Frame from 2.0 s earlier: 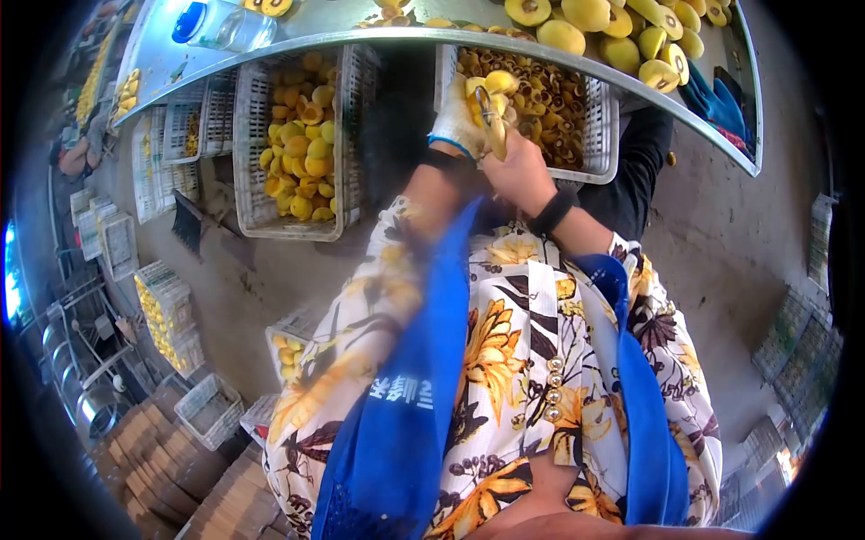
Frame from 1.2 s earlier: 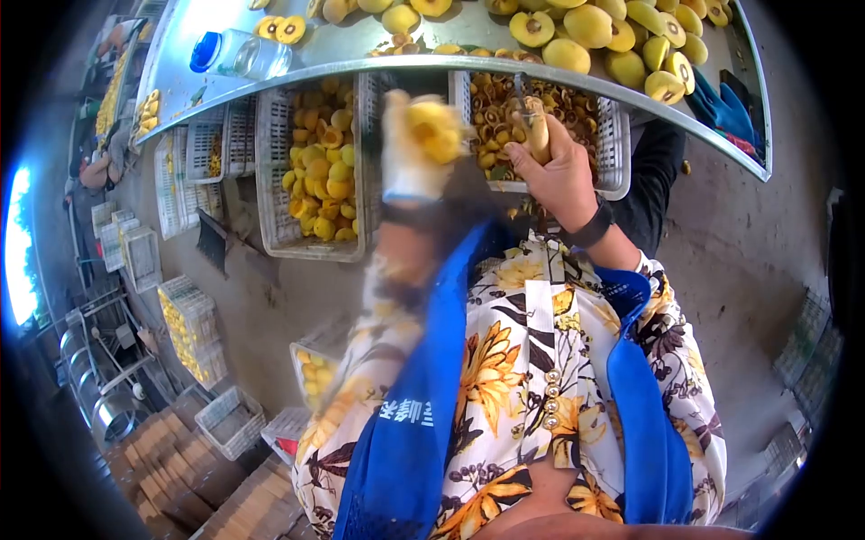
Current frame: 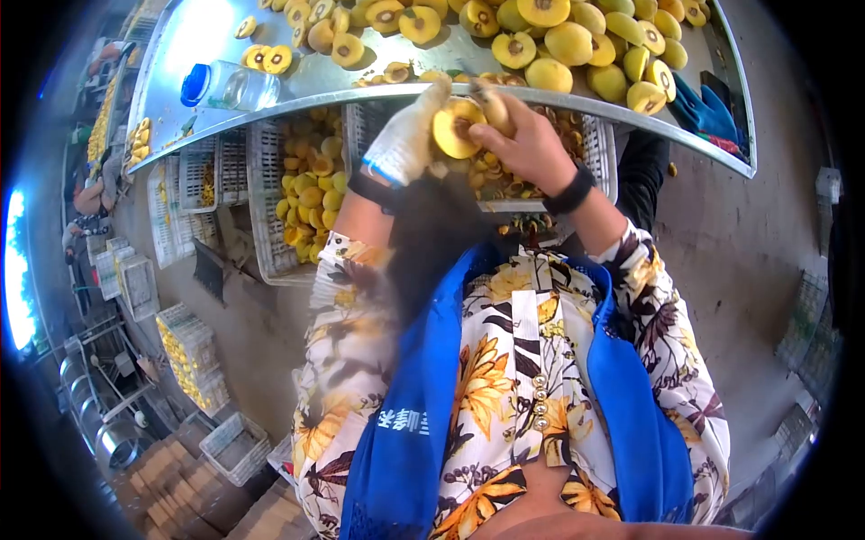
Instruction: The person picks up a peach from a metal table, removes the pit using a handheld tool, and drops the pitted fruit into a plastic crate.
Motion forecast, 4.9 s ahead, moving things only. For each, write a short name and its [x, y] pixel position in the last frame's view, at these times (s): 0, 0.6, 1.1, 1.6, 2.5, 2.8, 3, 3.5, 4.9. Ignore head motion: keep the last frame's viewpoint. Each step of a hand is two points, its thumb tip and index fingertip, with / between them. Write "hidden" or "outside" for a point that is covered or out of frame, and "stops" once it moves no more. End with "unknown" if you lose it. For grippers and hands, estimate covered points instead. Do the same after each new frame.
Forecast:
wooden-handled pitting tool: [492, 107] [502, 150] [491, 167] [488, 174] [522, 179] [556, 133] [543, 129] [509, 120] [495, 162]
yellow peach half: [458, 128] [477, 130] [478, 146] [483, 143] hidden hidden hidden hidden hidden
yellow peach half: hidden hidden hidden hidden hidden hidden [502, 121] [474, 105] [490, 131]
left hand: [426, 79]/[463, 107] [437, 104]/[467, 107] [456, 101]/[483, 120] [468, 109]/[482, 119] [377, 42]/[362, 33] [422, 67]/[415, 42] [494, 144]/[501, 68] [430, 82]/[486, 86] [455, 93]/[482, 103]
right hand: [478, 129]/[491, 102] [502, 177]/[517, 164] [497, 196]/[511, 186] [482, 202]/[487, 205] [519, 194]/[512, 176] [541, 150]/[540, 137] [516, 98]/[508, 92] [507, 151]/[523, 139] [497, 200]/[492, 196]

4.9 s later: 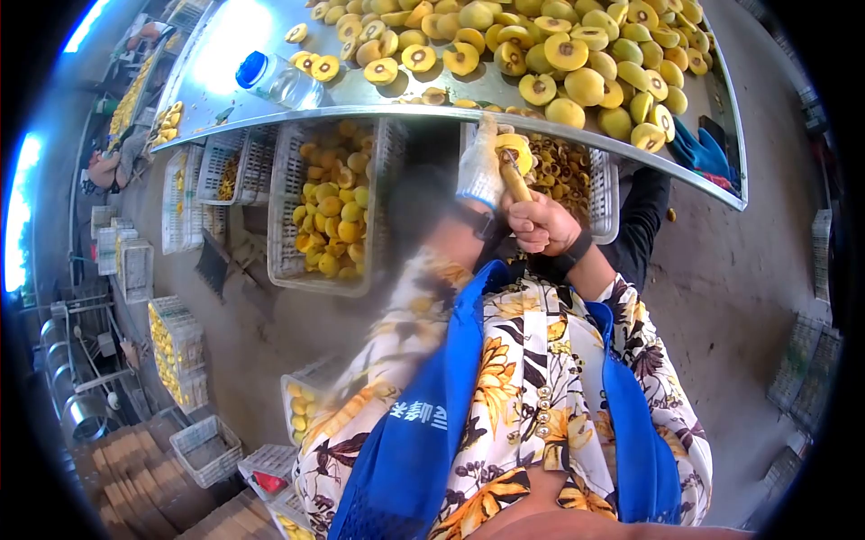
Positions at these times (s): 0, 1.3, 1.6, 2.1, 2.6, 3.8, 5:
wooden-handled pitting tool: [514, 178] [539, 132] [536, 137] [525, 165] [540, 174] [522, 195] [514, 188]
yellow peach half: hidden [508, 145] [508, 156] [506, 136] [530, 148] [523, 169] [519, 158]
left hand: [485, 117]/[507, 129] [513, 162]/[506, 109] [478, 119]/[512, 125] [479, 112]/[499, 115] [504, 128]/[520, 122] [506, 135]/[526, 143] [509, 123]/[524, 140]
right hand: [512, 211]/[508, 208] [526, 141]/[522, 139] [530, 155]/[534, 141] [518, 189]/[534, 179] [532, 193]/[547, 189] [508, 225]/[509, 217] [501, 217]/[501, 212]

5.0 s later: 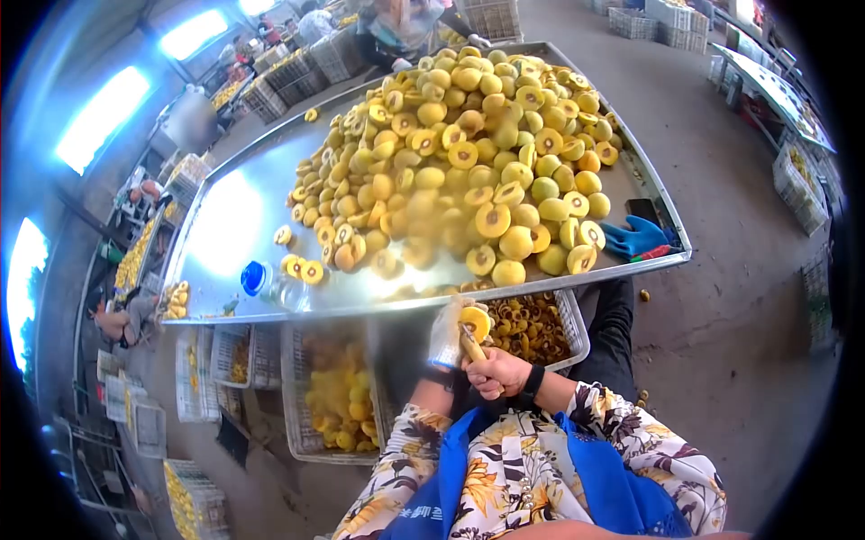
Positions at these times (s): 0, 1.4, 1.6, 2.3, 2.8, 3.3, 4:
wooden-handled pitting tool: [472, 347] [521, 337] [518, 340] [580, 251] [534, 235] [512, 263] [502, 276]
yellow peach half: [473, 323] [344, 356] hidden hidden hidden hidden hidden
left hand: [458, 299]/[474, 307] [320, 343]/[317, 342] [311, 351]/[313, 350] [377, 264]/[366, 251] [434, 143]/[426, 132] [428, 180]/[414, 178] [464, 254]/[469, 243]
right hand: [467, 371]/[467, 367] [514, 354]/[522, 347] [517, 358]/[523, 356] [567, 257]/[573, 248] [515, 248]/[516, 242] [501, 276]/[508, 260] [484, 293]/[485, 280]

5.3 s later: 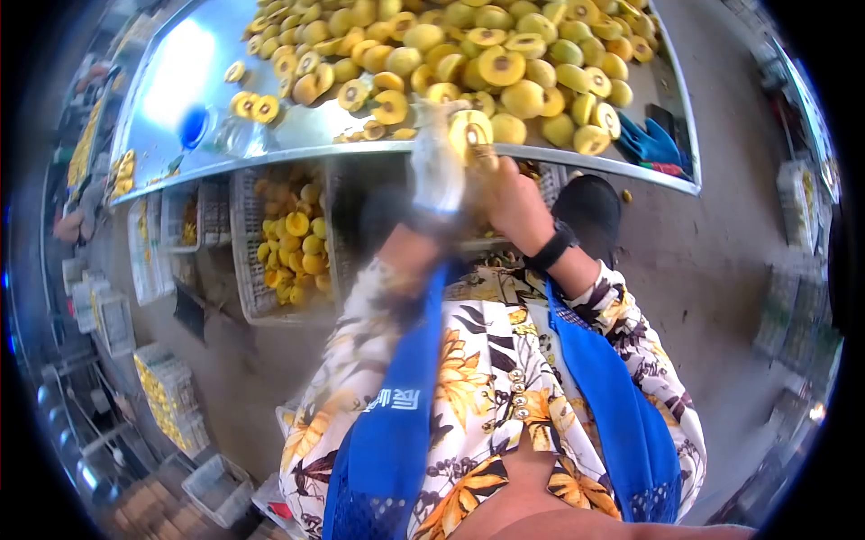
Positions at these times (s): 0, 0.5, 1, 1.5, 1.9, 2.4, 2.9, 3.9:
wooden-handled pitting tool: [481, 155] [484, 155] [480, 156] [474, 154] [470, 167] [470, 188] [469, 187] [500, 175]
yellow peach half: [469, 135] [474, 129] [472, 130] [474, 128] [471, 141] [471, 155] [399, 144] hidden
left hand: [421, 105]/[464, 111] [450, 99]/[462, 95] [467, 93]/[476, 97] [454, 89]/[473, 99] [461, 105]/[475, 112] [461, 119]/[470, 126] [372, 121]/[397, 130] [425, 101]/[403, 81]
right hand: [480, 186]/[495, 176] [474, 176]/[479, 162] [478, 182]/[471, 172] [467, 176]/[466, 179] [462, 198]/[459, 198] [462, 218]/[464, 214] [464, 230]/[457, 223] [490, 195]/[504, 174]

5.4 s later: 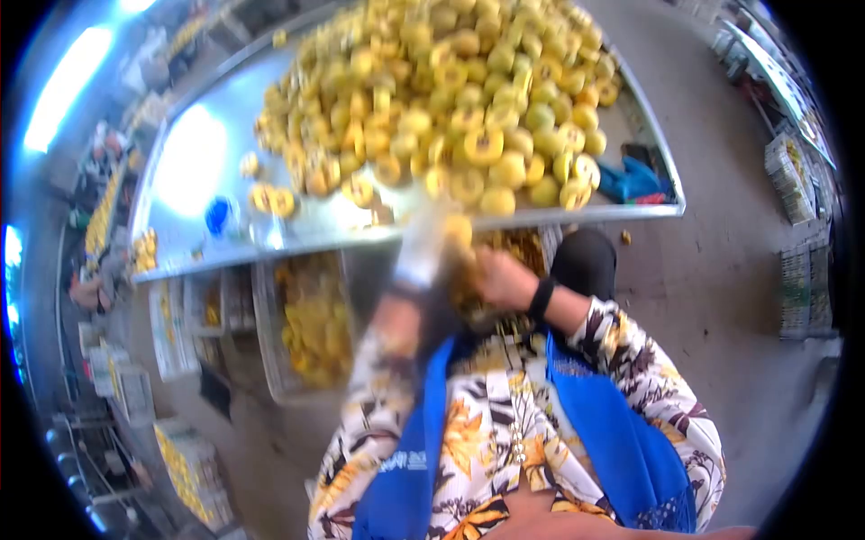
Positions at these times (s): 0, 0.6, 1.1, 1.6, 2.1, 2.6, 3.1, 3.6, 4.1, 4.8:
wooden-handled pitting tool: [464, 256] [473, 248] [481, 224] [488, 264] [503, 247] [488, 196] [474, 236] [477, 243] [463, 263] [461, 272]
yellow peach half: [457, 232] [471, 218] [418, 212] [317, 286] hidden hidden hidden hidden hidden hidden
yellow peach half: [358, 190] [358, 190] [358, 190] [358, 190] [396, 196] [457, 208] [454, 220] [464, 227] [447, 239] [458, 244]
left hand: [448, 211]/[453, 209] [455, 186]/[467, 200] [378, 197]/[419, 188] [296, 254]/[295, 256] [381, 189]/[369, 172] [444, 207]/[454, 188] [431, 205]/[438, 194] [442, 213]/[455, 206] [422, 215]/[439, 215] [437, 216]/[455, 220]
right hand: [470, 280]/[471, 268] [471, 275]/[465, 269] [465, 245]/[472, 232] [493, 281]/[499, 259] [494, 261]/[504, 244] [464, 215]/[463, 212] [474, 254]/[489, 247] [475, 267]/[490, 260] [462, 280]/[468, 268] [464, 299]/[461, 295]

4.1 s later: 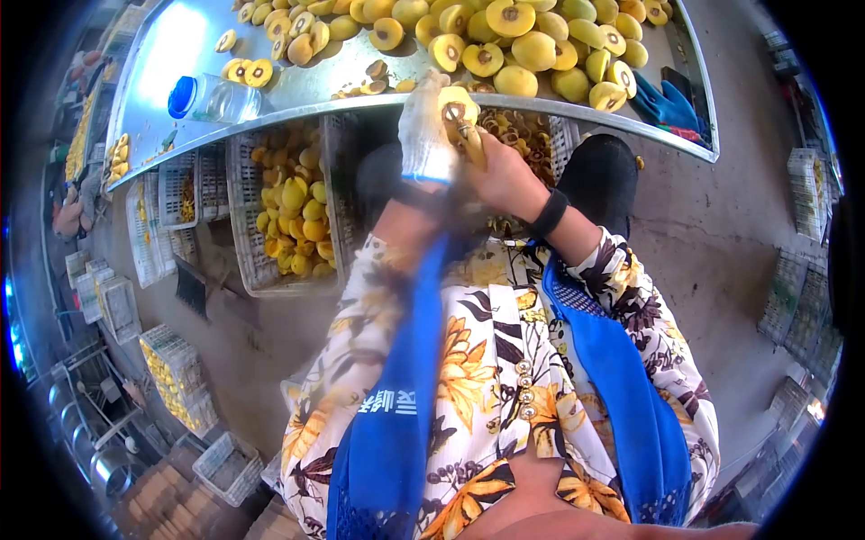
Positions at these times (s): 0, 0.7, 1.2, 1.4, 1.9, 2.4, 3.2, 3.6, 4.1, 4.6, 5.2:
wooden-handled pitting tool: [470, 142] [469, 151] [480, 161] [480, 152] [506, 87] [487, 109] [494, 112] [490, 121] [473, 138] [469, 146] [472, 145]
yellow peach half: [387, 34] [387, 34] [387, 34] [407, 47] [467, 95] [464, 94] [460, 92] [475, 99] [462, 106] [465, 117] [472, 117]
left hand: [425, 79]/[447, 82] [446, 81]/[467, 89] [296, 114]/[288, 118] [422, 46]/[405, 36] [454, 88]/[459, 80] [472, 94]/[486, 109] [454, 80]/[455, 72] [451, 75]/[459, 68] [444, 81]/[454, 83] [449, 80]/[466, 90] [463, 83]/[473, 91]
right hand: [467, 162]/[475, 150] [468, 186]/[466, 181] [474, 178]/[482, 168] [476, 174]/[488, 160] [486, 111]/[495, 100] [490, 136]/[494, 112] [489, 135]/[507, 133] [483, 145]/[500, 141] [466, 155]/[467, 155] [465, 172]/[463, 172] [466, 183]/[470, 181]

